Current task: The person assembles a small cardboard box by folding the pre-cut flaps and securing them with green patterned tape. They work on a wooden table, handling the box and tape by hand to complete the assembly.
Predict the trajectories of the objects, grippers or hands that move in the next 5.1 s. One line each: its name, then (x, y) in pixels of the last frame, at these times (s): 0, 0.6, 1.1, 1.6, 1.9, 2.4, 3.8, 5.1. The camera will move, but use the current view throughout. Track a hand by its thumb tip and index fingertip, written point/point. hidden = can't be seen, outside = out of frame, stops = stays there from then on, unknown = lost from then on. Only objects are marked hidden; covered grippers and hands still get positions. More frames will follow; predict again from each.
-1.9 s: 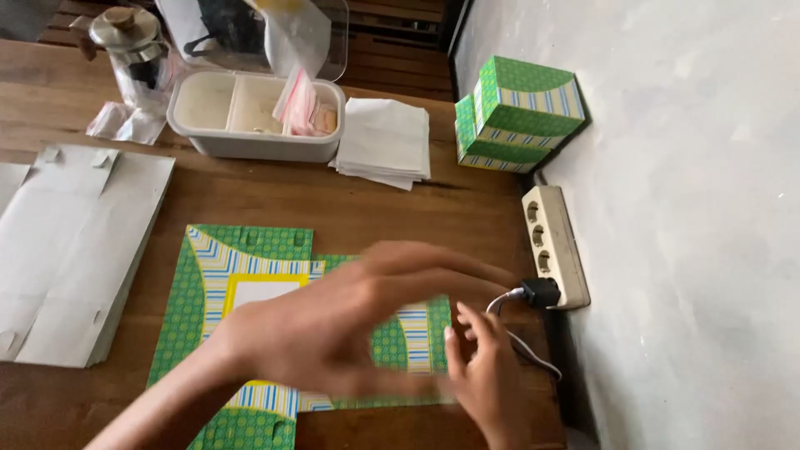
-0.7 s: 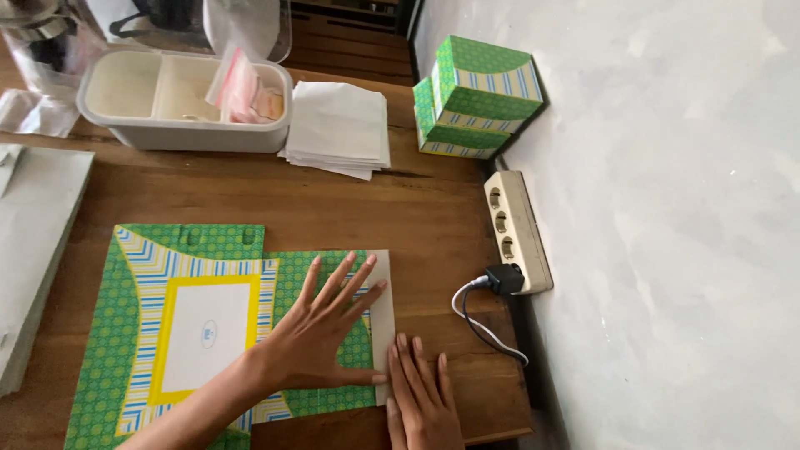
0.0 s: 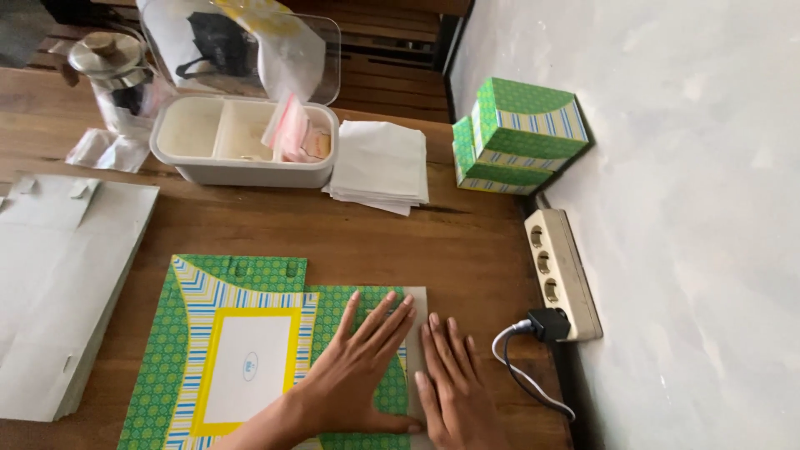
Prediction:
right hand: (419, 377)/(424, 328) (419, 397)/(426, 349) (420, 430)/(427, 380) (415, 357)/(419, 308) (413, 393)/(423, 340) outside/(428, 397) (425, 436)/(425, 388) (420, 385)/(423, 335)

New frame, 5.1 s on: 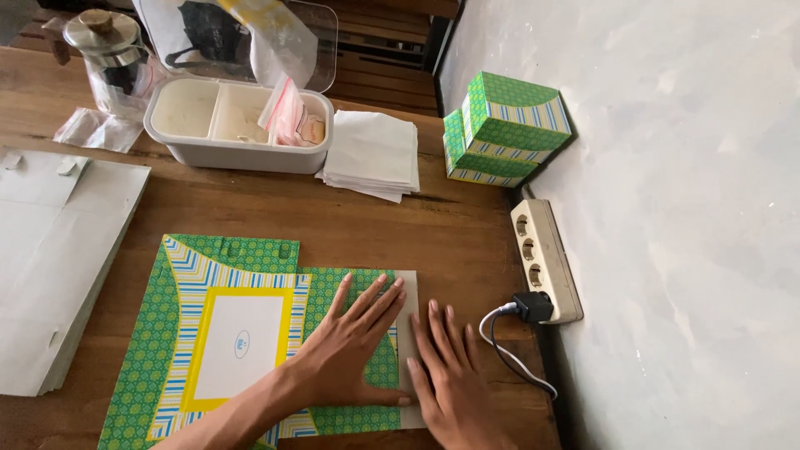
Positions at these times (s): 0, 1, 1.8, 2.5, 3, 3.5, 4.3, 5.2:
green patterned cardboard box blank: (272, 345) (273, 346) (281, 376) (290, 386) (271, 242) (354, 246) (365, 257) (369, 250)
left hand: (410, 403)/(407, 294) (410, 404)/(406, 294) outside/(376, 382) unknown
right hand: (410, 361)/(413, 313) (413, 351)/(412, 307) (442, 350)/(431, 353) (460, 420)/(462, 375) (366, 409)/(372, 418) (361, 389)/(349, 401) (435, 396)/(433, 390) (418, 384)/(419, 348)

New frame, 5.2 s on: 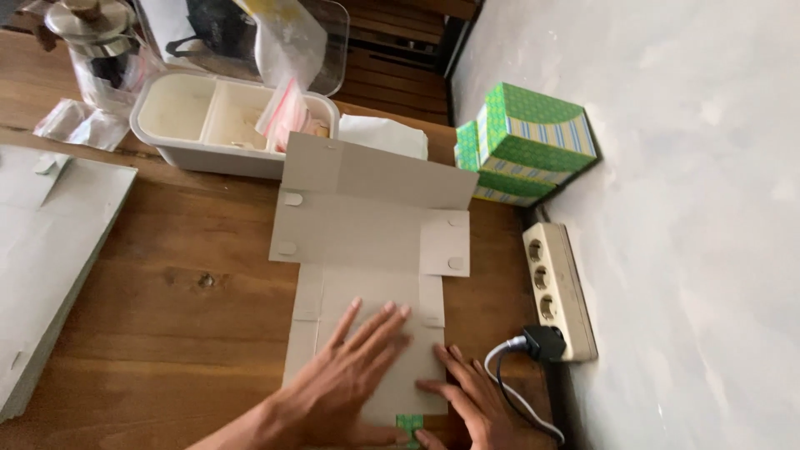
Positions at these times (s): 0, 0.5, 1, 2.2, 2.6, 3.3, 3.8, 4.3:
left hand: (387, 407)/(419, 345) (402, 419)/(402, 418) (406, 441)/(389, 436) outside/(393, 443) (409, 443)/(395, 448) outside (401, 448)/(393, 448) outside/(392, 448)
right hand: (418, 428)/(421, 387) (420, 401)/(417, 384) (416, 438)/(412, 388) (407, 434)/(417, 393) (415, 439)/(418, 410) (409, 438)/(416, 395) (413, 449)/(419, 428) outside/(417, 407)

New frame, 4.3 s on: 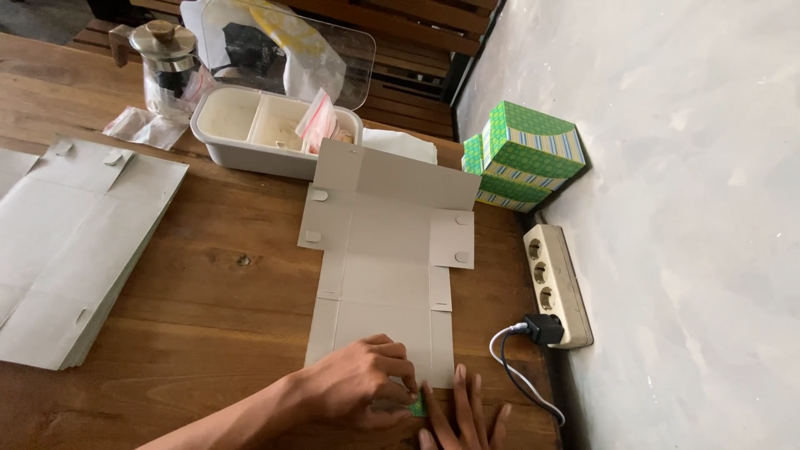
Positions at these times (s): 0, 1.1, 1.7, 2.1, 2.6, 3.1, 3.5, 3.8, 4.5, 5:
left hand: (411, 411)/(404, 407) (335, 433)/(293, 377) (332, 427)/(288, 385) (346, 432)/(317, 386) (354, 435)/(344, 395) (344, 431)/(328, 384) (363, 429)/(327, 367) (355, 437)/(325, 379) (358, 433)/(325, 372) (326, 420)/(323, 384)
right hand: (421, 427)/(425, 384) (364, 431)/(382, 379) (357, 429)/(373, 379) (357, 429)/(374, 378) (361, 426)/(351, 386) (355, 425)/(348, 387) stops

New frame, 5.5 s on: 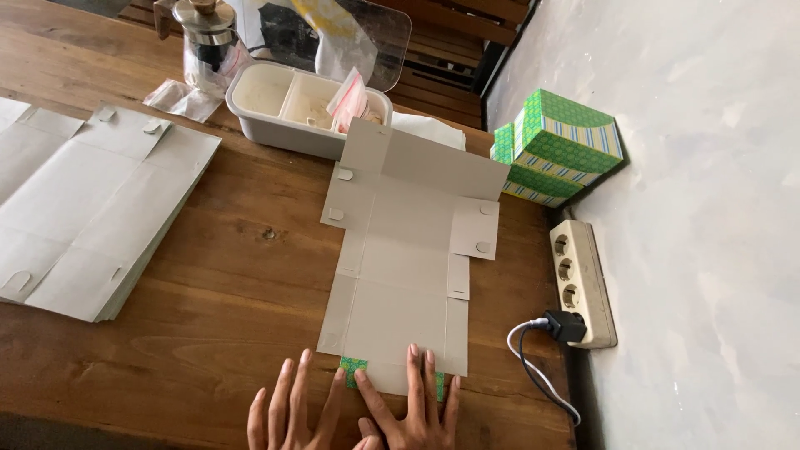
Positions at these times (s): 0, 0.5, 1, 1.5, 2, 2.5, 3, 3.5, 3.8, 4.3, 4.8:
left hand: (353, 411)/(342, 368) (382, 413)/(347, 350) (328, 392)/(345, 376) (371, 416)/(348, 361) (348, 421)/(345, 376) (362, 424)/(344, 372) (369, 405)/(351, 351) (361, 432)/(341, 377) (365, 420)/(342, 365) (370, 414)/(353, 356) (362, 429)/(357, 376)
right hand: (368, 408)/(360, 368) (372, 402)/(361, 365) (369, 410)/(360, 369) (367, 409)/(361, 370) (367, 412)/(362, 370) (371, 412)/(362, 370) (360, 407)/(363, 369) (367, 413)/(363, 371) (365, 412)/(362, 371) (363, 414)/(363, 370) (374, 417)/(377, 376)

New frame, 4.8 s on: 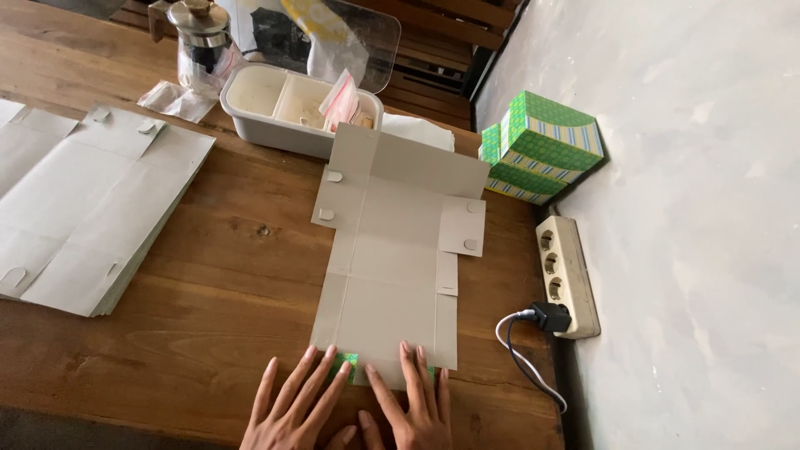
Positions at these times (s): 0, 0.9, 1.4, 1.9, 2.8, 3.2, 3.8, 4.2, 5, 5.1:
green patterned cardboard box blank: (395, 246) (390, 291) stops
left hand: (355, 416)/(349, 364) (332, 440)/(320, 409) (339, 379)/(331, 354) (417, 440)/(419, 386) (423, 441)/(425, 387) (418, 433)/(422, 393) stops
right hand: (366, 405)/(369, 365) (453, 426)/(451, 417) (446, 402)/(453, 391) (451, 403)/(451, 395) (431, 402)/(432, 359) (430, 428)/(432, 384) (430, 425)/(429, 381) (426, 425)/(430, 378) (433, 422)/(433, 377) (433, 417)/(431, 373)

